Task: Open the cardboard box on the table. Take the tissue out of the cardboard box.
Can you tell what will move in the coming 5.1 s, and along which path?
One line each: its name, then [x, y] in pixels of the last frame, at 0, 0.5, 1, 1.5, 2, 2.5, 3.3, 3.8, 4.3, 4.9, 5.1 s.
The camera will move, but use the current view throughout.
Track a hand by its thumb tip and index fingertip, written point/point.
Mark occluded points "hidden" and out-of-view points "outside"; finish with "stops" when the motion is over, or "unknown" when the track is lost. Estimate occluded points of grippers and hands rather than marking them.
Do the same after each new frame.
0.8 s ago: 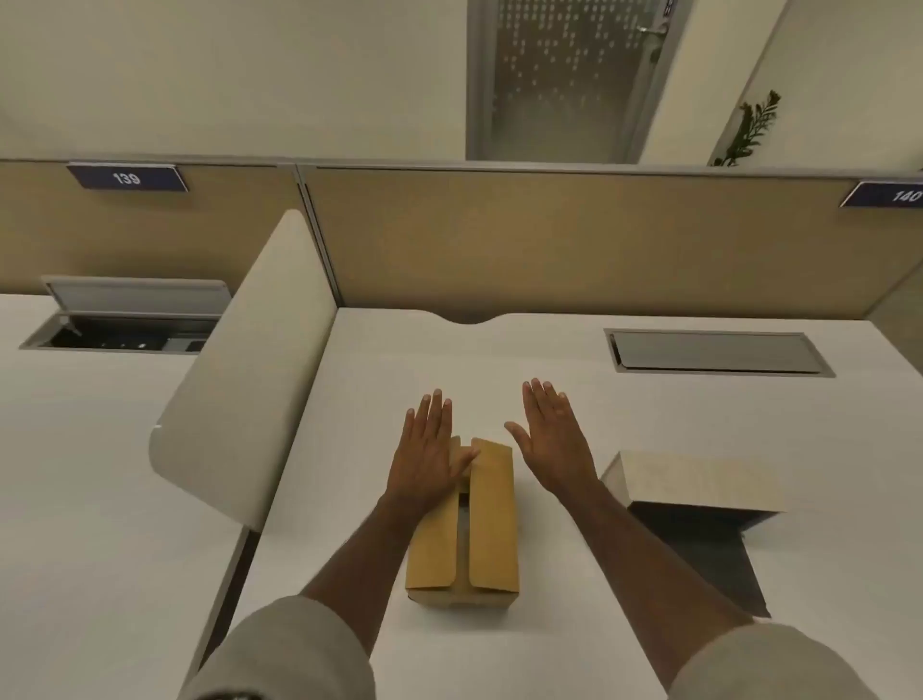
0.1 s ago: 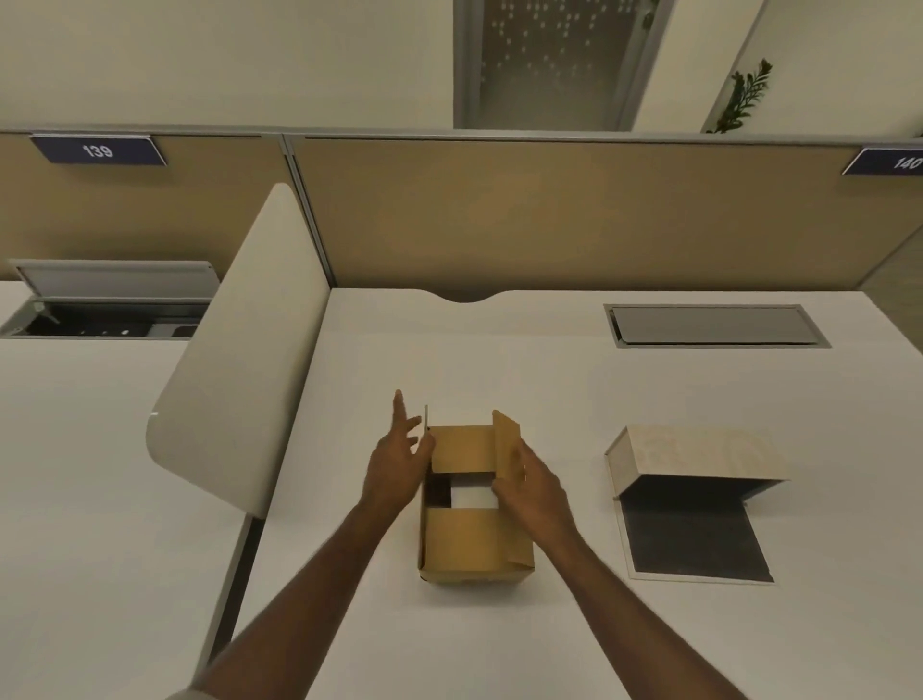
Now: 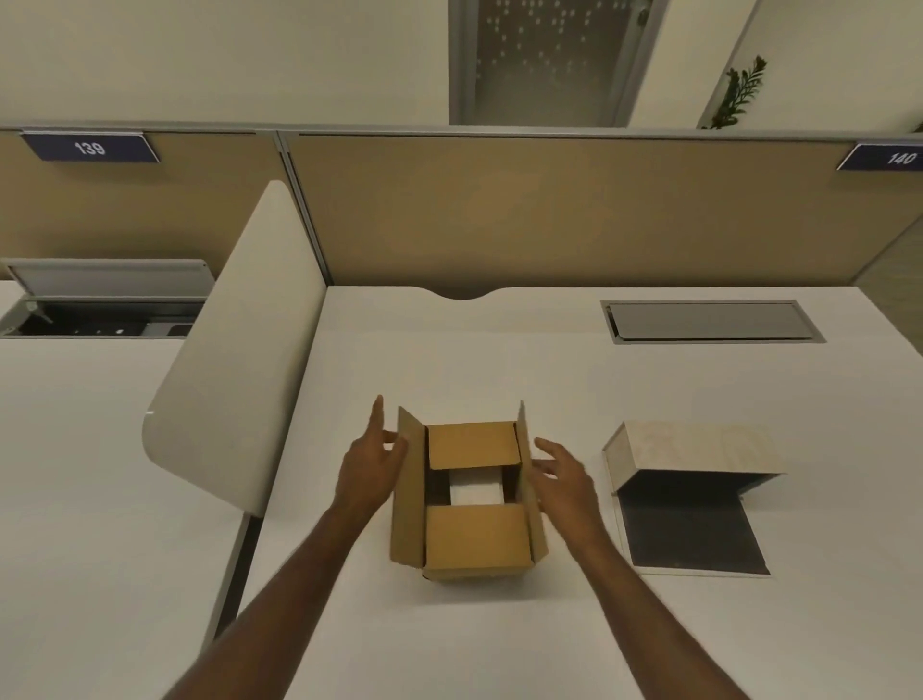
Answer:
stack of white tissues: [476, 488] [476, 488] [476, 488] [476, 488] [476, 488] [475, 497] [484, 496] [472, 470] [474, 456] [598, 474] [662, 478]
left hand: [404, 433]/[375, 396] [385, 454]/[338, 441] [466, 482]/[466, 410] [450, 398]/[419, 367] [429, 388]/[435, 381] [469, 481]/[443, 478] [494, 490]/[469, 487] [493, 463]/[456, 440] [486, 484]/[454, 429] [580, 501]/[579, 446] [640, 499]/[631, 450]
right hand: [526, 462]/[536, 437] [572, 487]/[578, 472] [468, 512]/[474, 499] [500, 567]/[478, 523] [484, 543]/[472, 497] [463, 430]/[466, 405] [465, 427]/[468, 403] [469, 455]/[429, 396] [507, 464]/[475, 419] [622, 500]/[597, 443] [688, 500]/[670, 458]

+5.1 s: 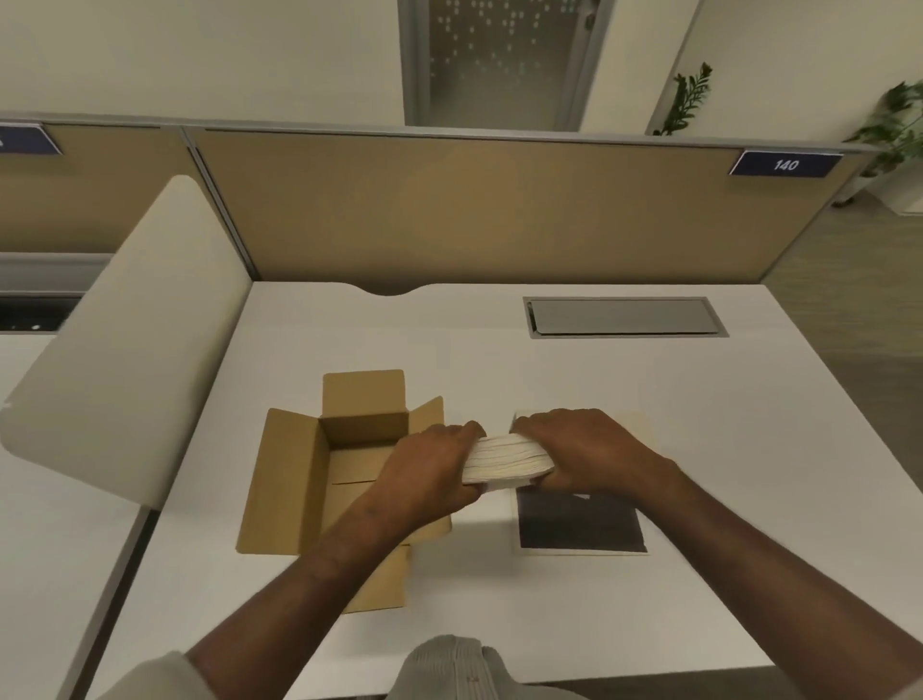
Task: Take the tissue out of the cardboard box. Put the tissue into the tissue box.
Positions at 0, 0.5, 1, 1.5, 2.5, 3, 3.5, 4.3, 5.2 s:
stack of white tissues: [506, 460] [586, 504] [580, 511] [581, 506] [586, 492] [582, 494] [581, 490] [585, 484] [583, 483]
beige patterned tissue box: [583, 473] [583, 473] [583, 473] [583, 473] [583, 473] [583, 473] [583, 473] [583, 473] [580, 441]
left hand: [485, 480]/[483, 434] [563, 522]/[561, 479] [546, 535]/[533, 491] [545, 531]/[525, 489] [545, 475]/[514, 499] [542, 470]/[484, 435] [536, 485]/[501, 478] [548, 490]/[516, 470] [621, 530]/[571, 474]
right hand: [530, 480]/[519, 442] [605, 526]/[589, 490] [618, 535]/[614, 495] [625, 533]/[625, 493] [631, 478]/[633, 491] [629, 479]/[667, 459] [633, 471]/[631, 480] [636, 492]/[633, 490] [564, 410]/[572, 387]

